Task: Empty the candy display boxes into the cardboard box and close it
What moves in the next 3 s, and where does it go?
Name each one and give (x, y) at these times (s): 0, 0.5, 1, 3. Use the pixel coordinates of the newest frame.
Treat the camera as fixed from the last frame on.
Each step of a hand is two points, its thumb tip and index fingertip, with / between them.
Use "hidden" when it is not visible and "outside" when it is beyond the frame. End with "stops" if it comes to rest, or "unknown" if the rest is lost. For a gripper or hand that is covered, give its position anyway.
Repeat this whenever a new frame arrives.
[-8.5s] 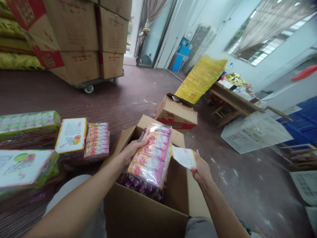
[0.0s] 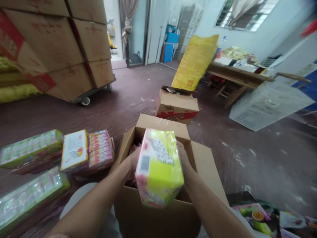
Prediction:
green candy display box: (160, 166) (162, 163) (157, 148) (148, 169)

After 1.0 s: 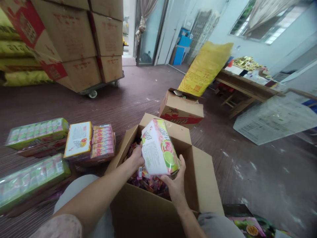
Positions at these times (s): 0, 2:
green candy display box: (159, 149) (150, 168)
left hand: (148, 143)/(152, 141) (125, 124)/(136, 122)
right hand: (160, 173)/(179, 155) (167, 197)/(179, 200)

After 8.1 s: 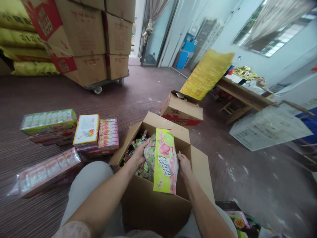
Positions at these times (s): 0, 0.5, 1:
green candy display box: (162, 161) (168, 141) (177, 152)
left hand: (151, 137)/(156, 138) (140, 131)/(145, 135) (155, 140)/(162, 139)

